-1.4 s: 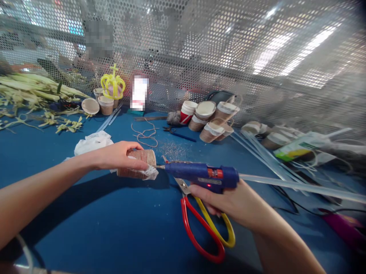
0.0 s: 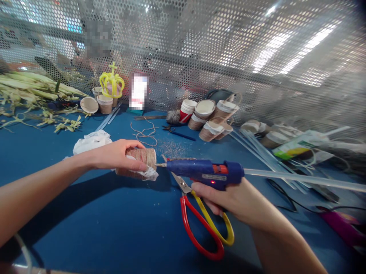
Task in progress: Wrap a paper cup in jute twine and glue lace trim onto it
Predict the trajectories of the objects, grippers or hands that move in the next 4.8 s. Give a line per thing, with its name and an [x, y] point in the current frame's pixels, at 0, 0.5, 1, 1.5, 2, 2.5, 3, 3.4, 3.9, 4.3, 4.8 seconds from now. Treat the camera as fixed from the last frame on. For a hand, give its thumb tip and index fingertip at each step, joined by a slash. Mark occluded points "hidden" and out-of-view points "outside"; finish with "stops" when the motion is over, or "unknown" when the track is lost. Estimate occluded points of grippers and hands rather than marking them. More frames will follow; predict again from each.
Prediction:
white lace trim strip: [146, 173] [149, 177] [149, 179] [149, 173] [150, 177] [150, 182] [150, 179] [149, 179] [151, 178] [150, 172] [150, 166]
blue hot glue gun: [207, 171] [206, 169] [205, 168] [206, 171] [206, 169] [206, 162] [208, 164] [207, 166] [207, 166] [208, 168] [209, 169]
left hand: [149, 168]/[146, 156] [149, 171]/[148, 157] [149, 175]/[151, 159] [149, 165]/[147, 159] [150, 174]/[152, 154] [148, 179]/[155, 152] [147, 177]/[154, 151] [147, 177]/[155, 150] [149, 174]/[153, 152] [150, 166]/[150, 154] [151, 160]/[149, 156]
right hand: [187, 183]/[205, 200] [186, 181]/[205, 200] [185, 179]/[203, 198] [186, 184]/[209, 203] [186, 180]/[204, 199] [189, 172]/[198, 188] [189, 174]/[204, 192] [188, 176]/[202, 192] [187, 177]/[203, 193] [187, 178]/[207, 200] [188, 180]/[210, 204]

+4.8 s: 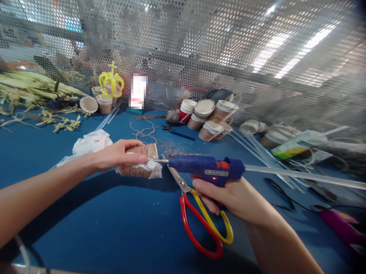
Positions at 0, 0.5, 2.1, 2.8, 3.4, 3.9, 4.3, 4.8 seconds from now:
twine-wrapped paper cup: [140, 160] [141, 158] [141, 156] [141, 152] [144, 160] [150, 170] [161, 168] [160, 171]
white lace trim strip: [149, 166] [150, 170] [151, 155] [151, 149] [153, 156] [158, 166] [160, 164] [152, 161]
blue hot glue gun: [208, 168] [205, 167] [206, 145] [191, 145] [183, 145] [186, 147] stops
left hand: [150, 159]/[148, 156] [149, 166]/[149, 152] [148, 146]/[147, 149] [147, 149]/[145, 141] [152, 157]/[148, 150] [157, 168]/[154, 157] [155, 171]/[149, 164] [154, 168]/[153, 155]
right hand: [187, 179]/[209, 203] [186, 177]/[203, 198] [199, 146]/[204, 155] unknown

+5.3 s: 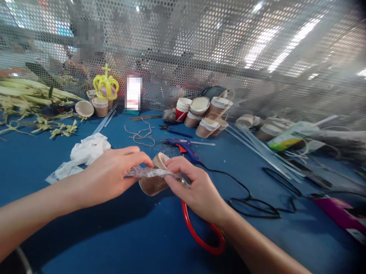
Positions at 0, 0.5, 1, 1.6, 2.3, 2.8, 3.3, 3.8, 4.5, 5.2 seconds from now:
twine-wrapped paper cup: [154, 177] [152, 182] [148, 192] [146, 199] [143, 206] [145, 189] [145, 179] [149, 180] [150, 175] [150, 175]
white lace trim strip: [150, 173] [154, 173] [153, 180] [152, 189] [152, 194] [157, 174] [154, 168] [150, 170] [157, 189] [155, 173]
left hand: [142, 170]/[150, 169] [145, 167]/[139, 173] [145, 166]/[137, 171] [145, 169]/[137, 174] [150, 172]/[145, 177] [147, 158]/[158, 171] [154, 162]/[153, 163] [158, 173]/[152, 162] [147, 168]/[142, 182] [152, 159]/[163, 166]
right hand: [167, 176]/[168, 180] [166, 180]/[167, 184] [166, 190]/[167, 194] [164, 199]/[164, 207] [165, 206]/[166, 216] [169, 187]/[167, 189] [163, 184]/[162, 176] [164, 178]/[163, 183] [167, 176]/[166, 180] [173, 175]/[173, 163]

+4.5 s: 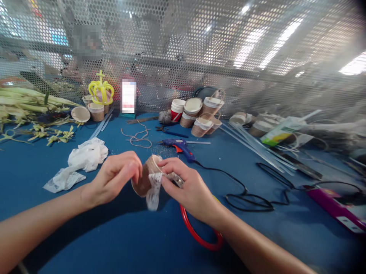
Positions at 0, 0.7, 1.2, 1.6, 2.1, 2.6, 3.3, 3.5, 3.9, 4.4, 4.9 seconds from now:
twine-wrapped paper cup: [147, 177] [146, 177] [148, 175] [148, 173] [145, 166] [145, 173] [142, 167] [141, 166] [139, 165] stops
white lace trim strip: [154, 190] [151, 174] [150, 173] [151, 172] [153, 178] [149, 189] [146, 181] [146, 179] [143, 177] stops
blue hot glue gun: [180, 146] [180, 146] [180, 146] [180, 146] [180, 146] [179, 145] [188, 136] [194, 145] [190, 153] [193, 164] [192, 165]
left hand: [142, 170]/[138, 184] [147, 160]/[159, 167] [146, 158]/[158, 163] [147, 163]/[153, 161] [151, 180]/[147, 153] [150, 188]/[149, 163] [150, 176]/[143, 161] [149, 173]/[143, 162] [146, 171]/[142, 160] stops
right hand: [163, 176]/[162, 180] [168, 174]/[167, 164] [168, 177]/[154, 171] [165, 183]/[152, 169] [196, 142]/[193, 151] [186, 148]/[187, 148] [185, 150]/[186, 146] [182, 165]/[184, 166] [181, 171]/[175, 171] [179, 176]/[200, 192] [178, 175]/[200, 191]

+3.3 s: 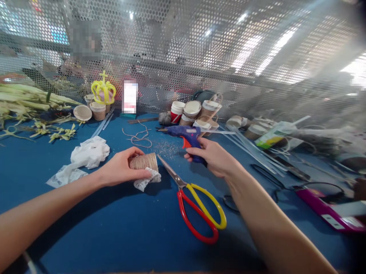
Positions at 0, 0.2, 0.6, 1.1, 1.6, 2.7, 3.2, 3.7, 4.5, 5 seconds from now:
blue hot glue gun: [188, 136] [194, 145] [190, 152] [192, 162] [191, 163] [189, 161] stops
left hand: [151, 173]/[145, 159] [151, 171]/[144, 160] [148, 168]/[143, 159] [146, 167]/[141, 158] stops
right hand: [185, 150]/[185, 146] [182, 163]/[184, 164] [182, 169]/[176, 169] [180, 173]/[199, 188] [178, 173]/[198, 188] [177, 172]/[179, 177] [178, 173]/[199, 190] [177, 171]/[195, 189] [179, 169]/[198, 192] [178, 171]/[199, 194]

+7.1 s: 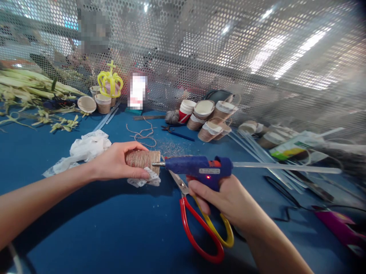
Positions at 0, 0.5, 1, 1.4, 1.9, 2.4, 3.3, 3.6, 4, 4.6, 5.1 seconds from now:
white lace trim strip: [147, 179] [150, 182] [148, 178] [148, 175] [150, 179] [151, 181] [151, 180] [147, 183] [149, 176] [152, 172] [153, 172]
blue hot glue gun: [202, 167] [203, 161] [204, 165] [202, 168] [204, 164] [205, 163] [203, 163] [205, 161] [208, 155] [200, 150] [192, 153]
left hand: [149, 174]/[149, 156] [149, 181]/[150, 154] [150, 173]/[149, 154] [150, 168]/[147, 155] [149, 176]/[149, 151] [150, 179]/[149, 151] [151, 179]/[149, 150] [151, 178]/[150, 150] [151, 171]/[147, 152] [153, 163]/[148, 157] [153, 164]/[148, 157]
right hand: [185, 179]/[199, 202] [188, 171]/[193, 188] [187, 174]/[191, 192] [186, 179]/[192, 197] [188, 174]/[193, 192] [188, 174]/[195, 193] [187, 174]/[193, 192] [187, 172]/[193, 189] [197, 165]/[193, 171] [198, 153]/[208, 163] [196, 155]/[198, 155]

